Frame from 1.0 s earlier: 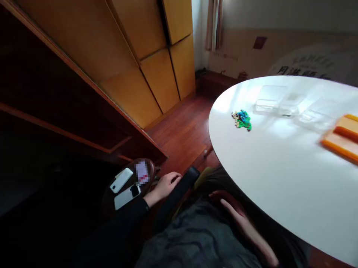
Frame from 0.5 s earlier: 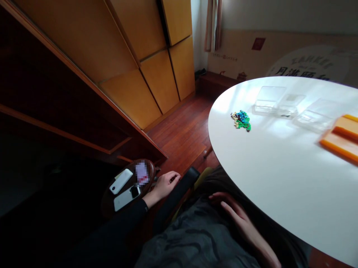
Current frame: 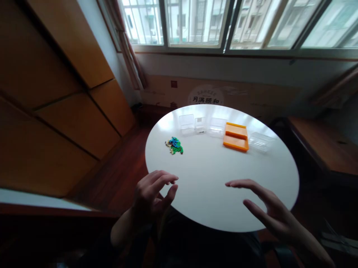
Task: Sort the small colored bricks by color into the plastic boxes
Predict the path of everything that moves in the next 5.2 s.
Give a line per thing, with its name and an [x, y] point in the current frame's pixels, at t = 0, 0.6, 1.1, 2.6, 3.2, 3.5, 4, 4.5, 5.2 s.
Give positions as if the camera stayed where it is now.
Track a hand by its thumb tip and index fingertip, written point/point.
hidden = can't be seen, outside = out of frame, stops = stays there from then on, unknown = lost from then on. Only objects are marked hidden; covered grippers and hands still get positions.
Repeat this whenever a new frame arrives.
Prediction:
pile of small colored bricks: [175, 146] [175, 146] [175, 146] [175, 146] [176, 144] [182, 145] [199, 148] [213, 143] [208, 144]
left hand: [174, 183]/[179, 181] [218, 150]/[218, 148] [215, 156]/[216, 144] [202, 146]/[203, 140] [183, 152]/[178, 133] [187, 151]/[186, 137] [207, 151]/[208, 141] [221, 147]/[223, 138] [209, 125]/[208, 133]
right hand: [245, 201]/[234, 185] [230, 146]/[225, 142] [229, 154]/[227, 139] [225, 158]/[221, 150] [225, 158]/[222, 143] [225, 159]/[221, 143] [227, 153]/[223, 145] [230, 142]/[227, 136] [228, 138]/[225, 137]

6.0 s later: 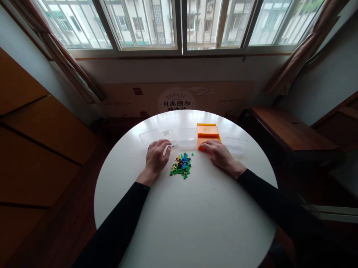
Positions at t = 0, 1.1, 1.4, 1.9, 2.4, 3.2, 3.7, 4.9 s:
small clear plastic box: [234, 146] [234, 146] [234, 146] [234, 146] [234, 146] [232, 141] [229, 136] [230, 137]
left hand: [170, 146]/[172, 145] [179, 151]/[183, 146] [179, 151]/[183, 145] [174, 148]/[176, 147] [173, 147]/[174, 147] [181, 155]/[181, 153] [182, 164]/[181, 153] [187, 166]/[184, 159]
right hand: [207, 149]/[199, 149] [188, 139]/[186, 130] [188, 143]/[186, 133] [190, 141]/[190, 144] [190, 141]/[187, 138] [229, 146]/[224, 144] [217, 149]/[213, 147] [190, 166]/[185, 157]

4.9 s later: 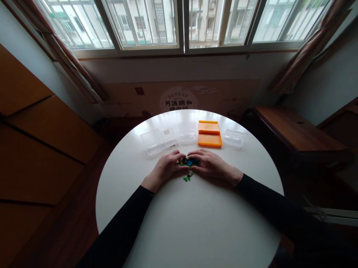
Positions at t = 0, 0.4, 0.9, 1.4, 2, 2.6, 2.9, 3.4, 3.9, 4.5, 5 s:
small blue brick: hidden hidden [189, 159] [197, 151] [208, 142] stops
left hand: [189, 168]/[186, 160] [184, 165]/[184, 158] [185, 164]/[186, 163] [184, 162]/[186, 162] [184, 163]/[185, 162] [184, 162]/[185, 162] stops
right hand: [192, 168]/[187, 158] [194, 166]/[190, 162] [192, 165]/[190, 163] [199, 152]/[198, 152] [210, 141]/[209, 142] [207, 146]/[204, 145] [198, 158]/[196, 157] [197, 159]/[196, 159] [197, 160]/[197, 160] stops

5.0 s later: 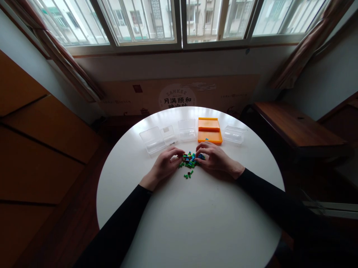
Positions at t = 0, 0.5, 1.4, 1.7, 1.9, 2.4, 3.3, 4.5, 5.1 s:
small blue brick: hidden [194, 157] [210, 137] [208, 138] hidden hidden hidden hidden hidden
small green brick: hidden hidden hidden hidden hidden hidden [189, 154] [164, 146] [156, 147]
left hand: [183, 158]/[185, 156] [184, 157]/[185, 156] [182, 156]/[184, 155] [183, 155]/[184, 154] [182, 154]/[184, 154] [187, 154]/[187, 154] [188, 157]/[189, 155] [165, 145]/[165, 146] [183, 161]/[184, 161]
right hand: [196, 160]/[197, 159] [196, 159]/[195, 160] [210, 136]/[209, 137] [209, 136]/[208, 138] [206, 138]/[205, 140] [192, 156]/[191, 152] [192, 159]/[191, 157] [195, 154]/[194, 156] [195, 157]/[192, 155]

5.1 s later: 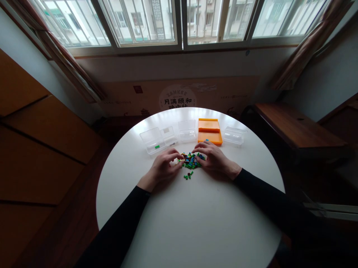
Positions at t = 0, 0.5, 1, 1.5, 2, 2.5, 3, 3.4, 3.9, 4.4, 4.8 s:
small green brick: hidden hidden hidden [189, 155] [189, 156] [158, 144] [157, 146] [155, 146] [157, 152] stops
left hand: [184, 162]/[184, 161] [183, 162]/[184, 162] [183, 162]/[184, 161] [186, 160]/[187, 159] [189, 161]/[189, 161] [158, 144]/[158, 145] [154, 147]/[153, 149] [155, 146]/[155, 148] [180, 158]/[181, 159] [183, 165]/[186, 164] [188, 168]/[189, 167]
right hand: [196, 157]/[192, 155] [195, 158]/[194, 157] [195, 157]/[195, 157] [193, 157]/[192, 158] [191, 161]/[190, 159] [194, 157]/[193, 156] [194, 157]/[192, 158] [194, 161]/[191, 160] [191, 168]/[188, 165] stops

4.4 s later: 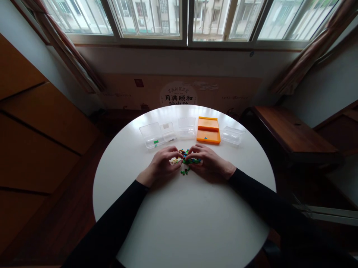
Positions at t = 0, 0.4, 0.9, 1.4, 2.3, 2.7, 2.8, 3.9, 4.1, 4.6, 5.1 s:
left hand: [181, 161]/[184, 160] [185, 164]/[187, 162] [186, 166]/[187, 163] [187, 166]/[187, 164] [185, 161]/[184, 162] [184, 161]/[184, 162] [183, 160]/[183, 161] [160, 142]/[159, 143] [173, 150]/[173, 151] [185, 163]/[185, 161] [183, 159]/[183, 159]

